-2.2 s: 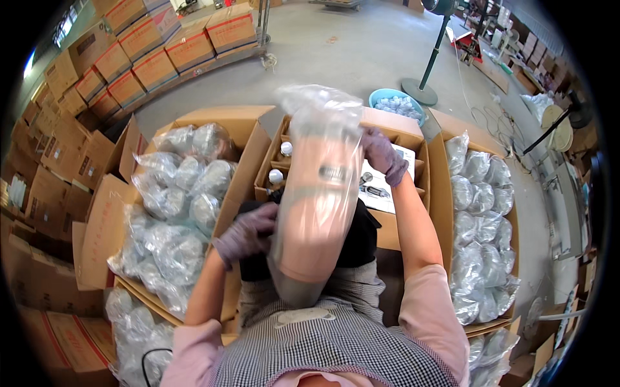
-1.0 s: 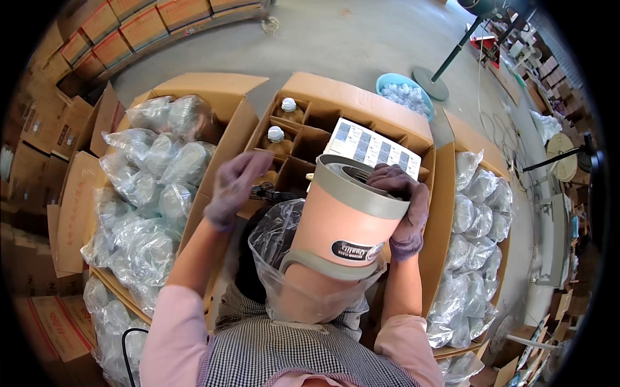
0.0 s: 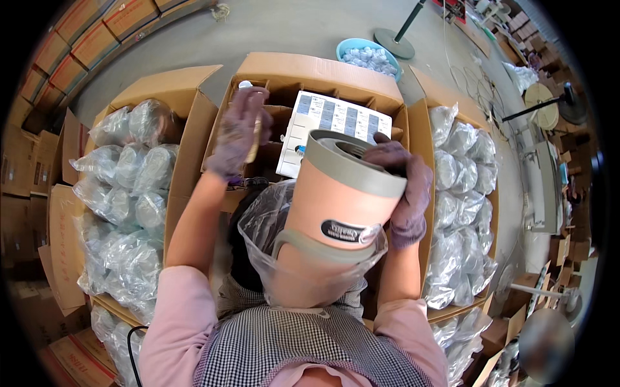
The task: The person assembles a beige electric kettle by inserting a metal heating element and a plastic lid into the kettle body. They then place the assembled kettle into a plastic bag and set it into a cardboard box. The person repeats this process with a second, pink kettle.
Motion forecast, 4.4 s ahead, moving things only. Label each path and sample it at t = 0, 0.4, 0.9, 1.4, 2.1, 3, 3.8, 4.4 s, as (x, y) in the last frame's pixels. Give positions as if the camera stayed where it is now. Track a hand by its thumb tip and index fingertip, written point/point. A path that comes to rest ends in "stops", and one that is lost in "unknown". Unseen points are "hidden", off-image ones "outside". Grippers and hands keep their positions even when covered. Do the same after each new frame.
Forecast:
pink kettle body with grey rim: (336, 213) (323, 221) (326, 221) (339, 219) (344, 236) (313, 245) (324, 232) (307, 233)
clear plastic bag: (305, 252) (304, 283) (310, 283) (309, 257) (301, 291) (292, 302) (298, 299) (288, 295)
black oval sticker: (349, 232) (338, 235) (353, 249) (310, 152) (304, 158) hidden hidden hidden
small blue and white sticker: hidden hidden hidden hidden hidden (336, 218) (353, 216) (328, 209)
small yellowish scraper knife: (255, 140) (282, 215) hidden hidden (279, 218) hidden hidden (293, 225)
left hand: (264, 104)/(272, 103) (288, 222)/(291, 210) (314, 254)/(329, 241) (304, 144)/(292, 141) (285, 254)/(297, 214) (305, 213)/(303, 204) (342, 230)/(334, 228) (315, 219)/(300, 223)
right hand: (406, 162)/(377, 162) (381, 160)/(361, 154) (385, 155)/(364, 156) (432, 169)/(388, 172) (408, 139)/(408, 144) (352, 165)/(340, 151) (346, 177)/(340, 150) (342, 164)/(326, 145)

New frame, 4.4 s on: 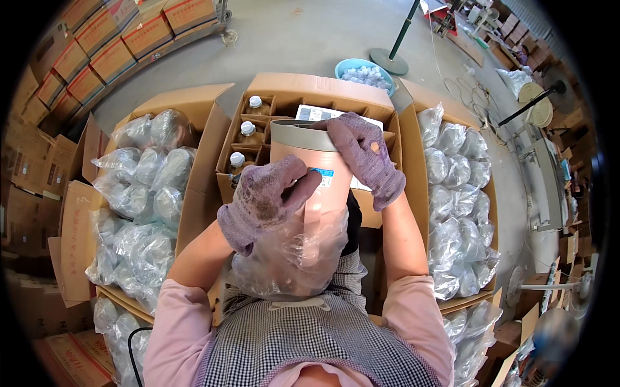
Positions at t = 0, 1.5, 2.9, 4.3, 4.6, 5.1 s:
pink kettle body with grey rim: (306, 198) (303, 202) (320, 199) (320, 198) (334, 201) (337, 192)
clear plastic bag: (291, 256) (287, 253) (307, 258) (302, 246) (313, 251) (316, 250)
small blue and white sticker: (323, 177) (311, 183) (323, 173) (262, 155) (298, 143) (304, 140)
small yellowish scraper knife: (294, 184) (279, 184) (325, 196) (253, 193) hidden hidden
left hand: (312, 181)/(299, 182) (299, 188)/(285, 183) (329, 190)/(325, 184) (258, 147)/(259, 155) (296, 139)/(288, 137) (297, 126)/(291, 142)
right hand: (331, 140)/(318, 125) (326, 173)/(317, 130) (337, 158)/(341, 133) (347, 147)/(346, 136) (378, 159)/(371, 144) (389, 144)/(370, 140)

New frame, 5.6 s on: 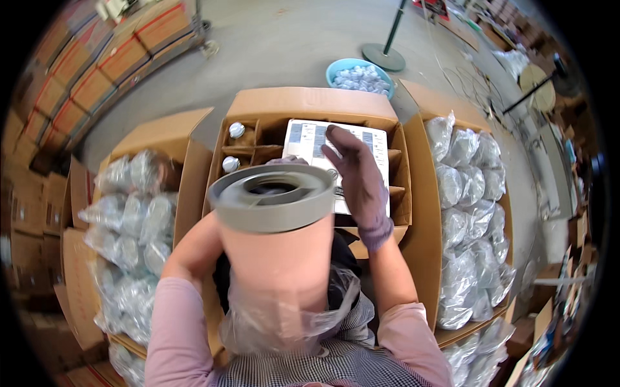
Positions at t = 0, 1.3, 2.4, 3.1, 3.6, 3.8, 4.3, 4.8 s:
left hand: (306, 178)/(304, 177) (309, 164)/(311, 146) (290, 131)/(287, 128) (316, 145)/(313, 130) (345, 164)/(345, 144) (350, 163)/(352, 144) (350, 165)/(349, 151) (349, 167)/(346, 150)
right hand: (361, 155)/(332, 138) (326, 162)/(332, 144) (319, 154)/(325, 138) (364, 159)/(381, 136) (369, 168)/(374, 146) (365, 166)/(366, 148) (362, 165)/(365, 151) (363, 161)/(367, 153)

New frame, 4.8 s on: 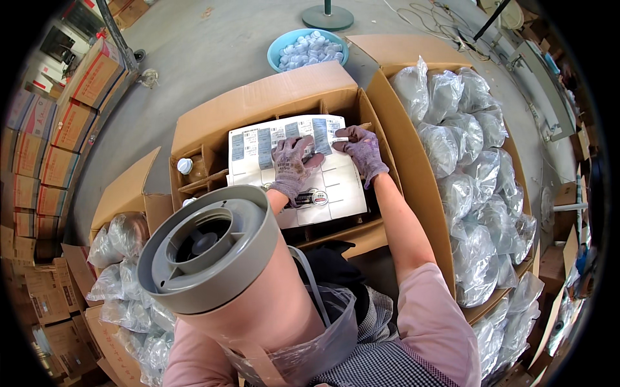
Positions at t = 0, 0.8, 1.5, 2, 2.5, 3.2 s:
pink kettle body with grey rim: (242, 288) (242, 288) (242, 288) (242, 288) (242, 288) (264, 337)
white and grey barcode label: (333, 145) (330, 148) (330, 147) (345, 151) (79, 330) hidden
left hand: (320, 158)/(310, 140) (321, 161)/(309, 137) (310, 149)/(307, 135) (286, 124)/(285, 119) (154, 147)/(162, 150) (205, 316)/(209, 313)
right hand: (333, 146)/(336, 135) (338, 146)/(344, 143) (340, 148)/(342, 143) (375, 142)/(376, 137) (201, 141)/(210, 111) (239, 241)/(195, 220)

